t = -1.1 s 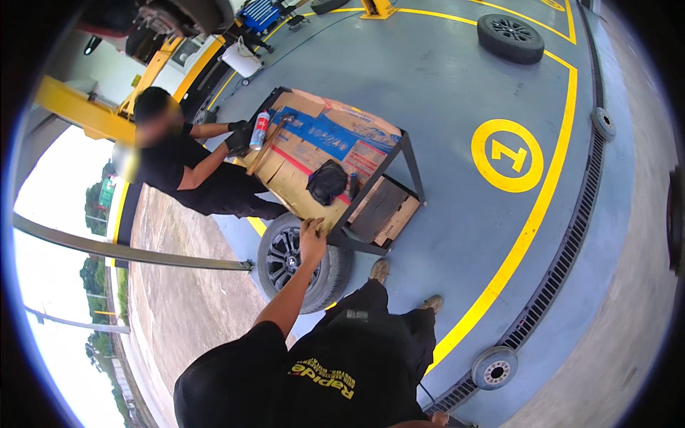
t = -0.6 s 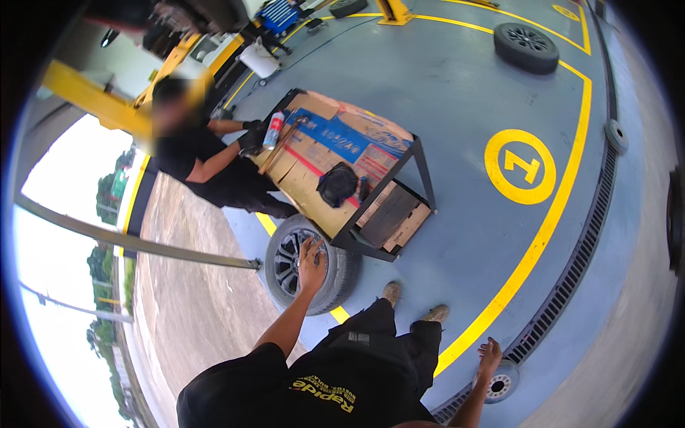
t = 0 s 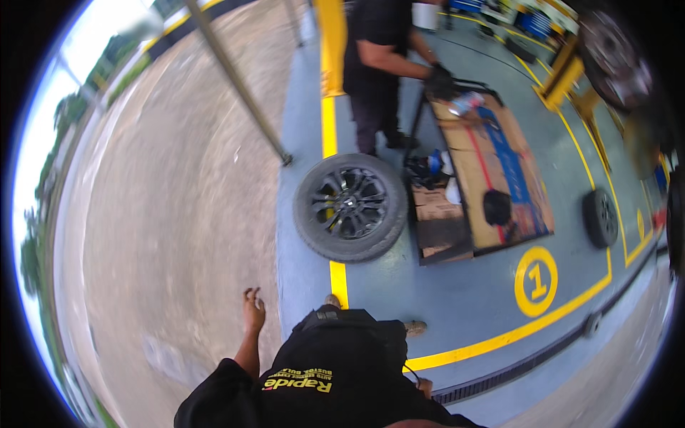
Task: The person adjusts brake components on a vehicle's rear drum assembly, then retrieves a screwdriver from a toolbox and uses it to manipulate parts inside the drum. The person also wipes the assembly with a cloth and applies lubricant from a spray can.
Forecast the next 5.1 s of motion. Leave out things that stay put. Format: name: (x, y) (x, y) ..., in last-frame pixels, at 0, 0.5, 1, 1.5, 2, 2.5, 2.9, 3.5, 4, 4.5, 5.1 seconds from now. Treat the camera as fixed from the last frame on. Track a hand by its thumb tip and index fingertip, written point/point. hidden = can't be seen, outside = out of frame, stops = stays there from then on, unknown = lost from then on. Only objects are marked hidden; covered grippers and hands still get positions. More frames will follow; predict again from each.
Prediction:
left hand: (257, 301)/(256, 289) (204, 310)/(199, 310) (185, 262)/(189, 265) (169, 183)/(171, 187) (192, 99)/(193, 99) (216, 79)/(215, 83) (255, 31)/(256, 32) (293, 21)/(292, 23) (313, 5)/(313, 8) outside/(334, 2) outside
right hand: (415, 376)/(413, 380) (360, 261)/(364, 265) (236, 150)/(240, 151) (245, 149)/(249, 154) (255, 96)/(258, 100) (284, 27)/(286, 28) (316, 24)/(317, 26) outside outside outside outside

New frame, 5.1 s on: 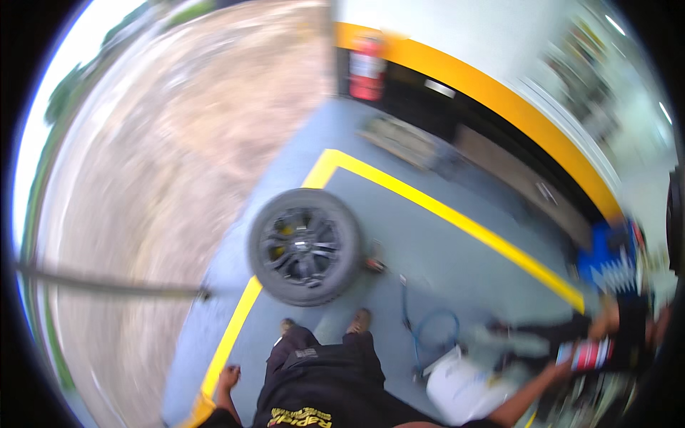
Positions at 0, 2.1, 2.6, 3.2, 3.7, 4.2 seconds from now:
red and light blue spray can: (584, 354) (84, 396) (95, 408) hidden hidden hidden
left hand: (244, 365)/(245, 370) (103, 423)/(106, 426) unknown
right hand: (564, 311)/(580, 315) (82, 395)/(82, 393) (89, 405)/(93, 408) unknown

